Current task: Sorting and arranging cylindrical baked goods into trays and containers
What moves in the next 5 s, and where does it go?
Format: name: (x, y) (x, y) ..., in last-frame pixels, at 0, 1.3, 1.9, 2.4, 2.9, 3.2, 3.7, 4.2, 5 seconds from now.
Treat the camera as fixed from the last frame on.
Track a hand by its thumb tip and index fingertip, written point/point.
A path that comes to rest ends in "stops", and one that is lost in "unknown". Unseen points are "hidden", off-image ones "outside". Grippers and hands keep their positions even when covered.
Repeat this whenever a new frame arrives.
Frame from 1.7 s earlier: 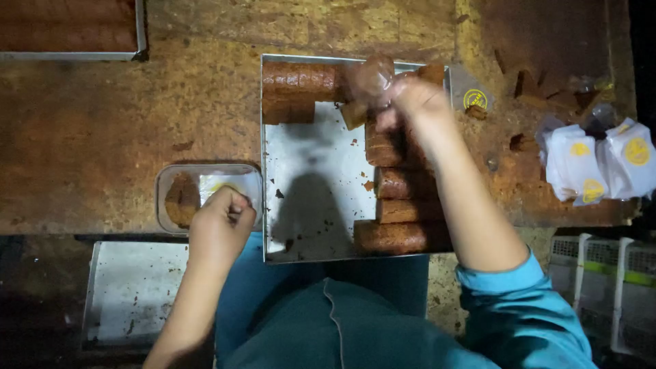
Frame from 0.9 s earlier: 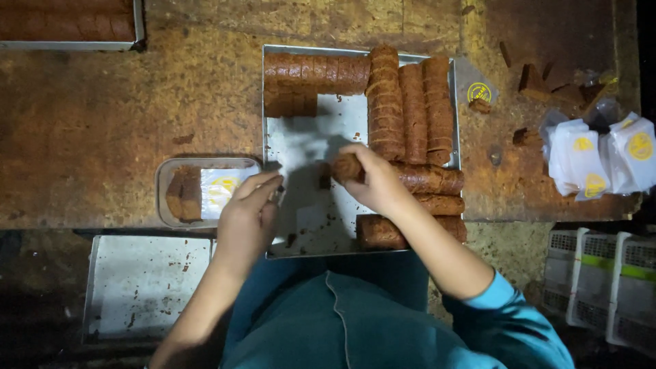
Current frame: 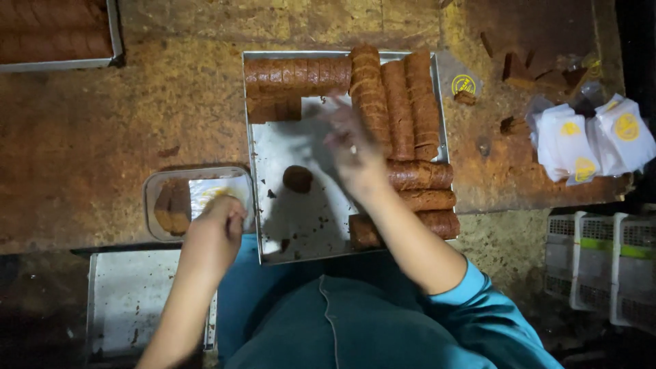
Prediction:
brown cake slice: hidden hidden (284, 169) (311, 187) hidden hidden hidden hidden hidden
brown cake slice: hidden hidden (277, 103) (277, 103) (279, 111) (273, 168) (312, 158) hidden hidden
brown cake slice: hidden hidden hidden hidden hidden (263, 151) (263, 151) (261, 182) hidden
left hand: (243, 214)/(244, 212) (231, 216)/(240, 216) (256, 211)/(268, 182) (312, 217)/(315, 191) (239, 215)/(244, 208) (249, 212)/(260, 181) (257, 219)/(269, 198) (243, 208)/(240, 201) (242, 214)/(240, 204)
right hand: (326, 131)/(326, 89) (345, 93)/(371, 41) (290, 180)/(290, 156) (319, 182)/(299, 178) (277, 123)/(284, 101) (283, 182)/(283, 161) (319, 164)/(303, 139) (267, 190)/(267, 170) (296, 95)/(292, 52)

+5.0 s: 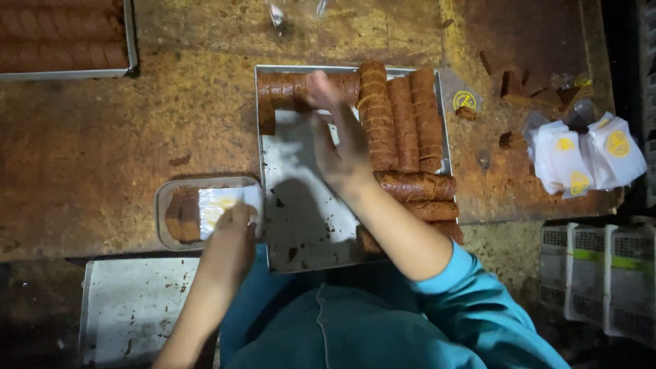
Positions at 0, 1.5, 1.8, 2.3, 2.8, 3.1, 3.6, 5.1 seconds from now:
sliced brown cake roll: (292, 88) (292, 88) (302, 94) (300, 105) stops
brown cake slice: hidden hidden hidden (329, 172) (309, 211) (327, 204) (334, 194) (343, 214)
clear wrapper with yellow logo: hidden (235, 205) (234, 204) (232, 211) (289, 188) (315, 164) (311, 177) (327, 194)
left hand: (254, 226)/(252, 216) (253, 226)/(248, 237) (251, 227)/(257, 222) (244, 226)/(255, 215) (294, 216)/(300, 187) (330, 226)/(343, 200) (319, 195)/(328, 178) (344, 232)/(344, 226)
right hand: (317, 114)/(318, 76) (336, 90)/(336, 59) (318, 117)/(327, 84) (341, 187)/(328, 151) (312, 230)/(302, 194) (337, 226)/(327, 212) (345, 210)/(342, 191) (337, 229)/(336, 203)

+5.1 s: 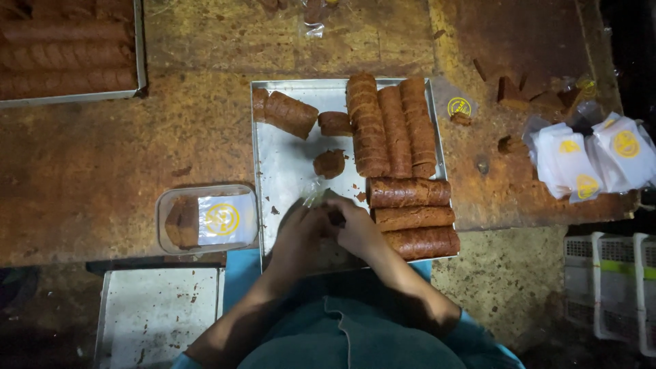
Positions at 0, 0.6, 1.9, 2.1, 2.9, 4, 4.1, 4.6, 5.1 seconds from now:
brown cake slice: (332, 216) (317, 224) hidden hidden hidden hidden hidden hidden hidden
brown cake slice: (329, 164) (329, 164) (287, 219) (308, 210) hidden hidden hidden hidden hidden
brown cake slice: (335, 123) (335, 123) (335, 123) (335, 123) (316, 171) (316, 229) (320, 211) (311, 195) (277, 220)
clear wrapper with yellow logo: (316, 197) (324, 209) hidden hidden hidden hidden hidden hidden hidden
clear wrapper with yellow logo: (224, 219) (224, 219) (260, 185) (293, 194) hidden hidden hidden hidden hidden
clear wrapper with yellow logo: hidden hidden hidden hidden hidden (226, 219) (226, 219) (224, 213) (246, 194)
left hand: (331, 233)/(331, 227) (321, 231)/(318, 210) (268, 219)/(272, 186) (286, 236)/(296, 207) (236, 231)/(235, 234) (309, 256)/(318, 248) (265, 238)/(276, 222) (243, 232)/(246, 227) (266, 227)/(265, 192)
right hand: (328, 232)/(327, 206) (332, 224)/(329, 203) (284, 233)/(272, 204) (298, 211)/(302, 206) (330, 185)/(298, 143) (314, 239)/(294, 207) (337, 228)/(319, 219) (315, 205)/(312, 189) (276, 245)/(263, 196)

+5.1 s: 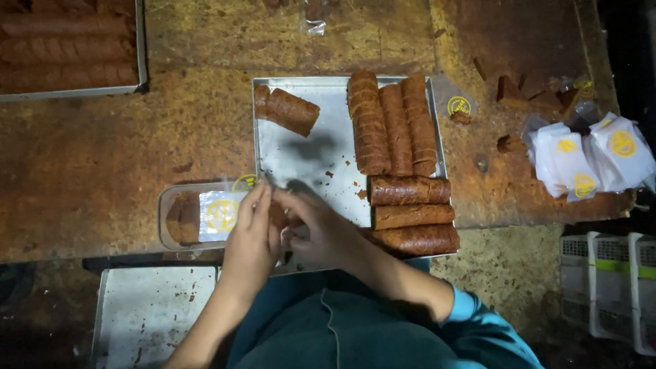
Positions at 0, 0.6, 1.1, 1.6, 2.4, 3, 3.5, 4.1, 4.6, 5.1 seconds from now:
sliced brown cake roll: (291, 111) (291, 111) (305, 141) (322, 154) (326, 156) (311, 158) stops
brown cake slice: (261, 100) (261, 100) (271, 139) (278, 215) hidden hidden hidden hidden hidden hidden
brown cake slice: hidden hidden hidden hidden hidden (294, 207) (332, 197) (339, 205) (314, 220) (323, 208)
left hand: (268, 222)/(267, 186) (256, 224)/(249, 229) (233, 226)/(232, 218) (269, 221)/(272, 192) (257, 224)/(251, 227) (289, 228)/(296, 190) (271, 220)/(270, 205) (257, 227)/(265, 210) (300, 239)/(309, 206) (303, 227)/(314, 204)
right hand: (279, 239)/(265, 190) (284, 94)/(283, 74) (279, 150)/(280, 135) (292, 235)/(275, 224) (346, 172)/(336, 131) (298, 224)/(297, 217) (331, 205)/(350, 172) (340, 201)/(332, 188) (311, 235)/(318, 207) (318, 206)/(330, 160)

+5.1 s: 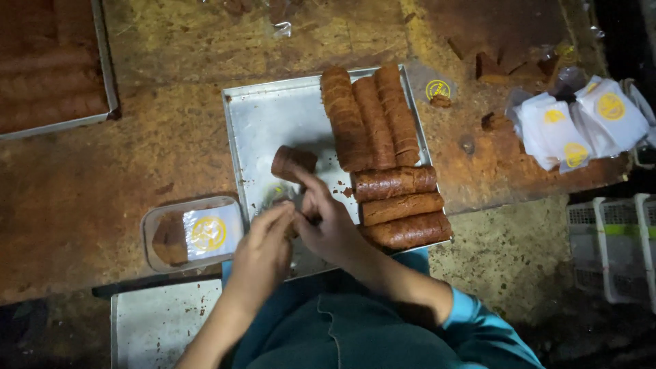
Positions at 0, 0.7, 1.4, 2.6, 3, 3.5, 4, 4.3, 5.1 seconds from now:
brown cake slice: (297, 217) (282, 6) hidden hidden hidden hidden hidden hidden hidden
brown cake slice: hidden hidden (289, 196) (292, 230) (263, 236) (304, 217) hidden hidden hidden
brown cake slice: hidden hidden hidden hidden hidden hidden hidden (294, 184) (278, 142)
left hand: (284, 237)/(291, 213) (220, 255)/(231, 234) (227, 246)/(235, 241) (270, 264)/(275, 219) (271, 242)/(269, 213) (296, 255)/(303, 234) (244, 233)/(241, 230) (242, 232)/(250, 217) (255, 231)/(248, 218)
right hand: (295, 215)/(300, 167) (318, 164)/(319, 115) (294, 199)/(289, 188) (304, 258)/(288, 205) (279, 253)/(254, 243) (301, 202)/(299, 200) (296, 175)/(289, 147) (296, 197)/(306, 163) (284, 159)/(271, 138)

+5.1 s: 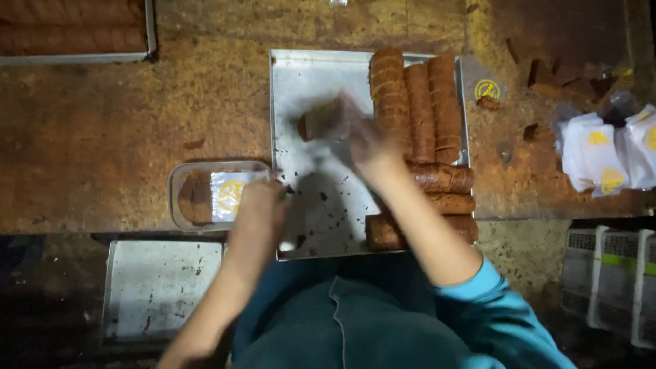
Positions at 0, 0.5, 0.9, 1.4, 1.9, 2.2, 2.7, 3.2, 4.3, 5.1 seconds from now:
brown cake slice: (310, 127) (299, 154) (320, 198) hidden hidden hidden hidden hidden hidden hidden
brown cake slice: hidden hidden hidden hidden (338, 194) (348, 187) (367, 176) hidden hidden hidden
brown cake slice: hidden hidden hidden hidden (391, 181) (391, 181) (385, 182) (380, 183) (403, 101) hidden
left hand: (286, 205)/(281, 191) (263, 207)/(267, 199) (295, 203)/(306, 181) (273, 208)/(268, 208) (321, 213)/(324, 181) (323, 215)/(335, 196) (297, 207)/(298, 208) (269, 206)/(267, 199) (304, 199)/(297, 178) (310, 219)/(322, 188)
right hand: (333, 137)/(324, 112) (306, 164)/(315, 145) (316, 216)/(311, 174) (390, 166)/(408, 163) (342, 209)/(363, 177) (343, 206)/(353, 161) (375, 176)/(361, 179) (379, 205)/(389, 170) (407, 172)/(403, 142) (320, 222)/(314, 201)

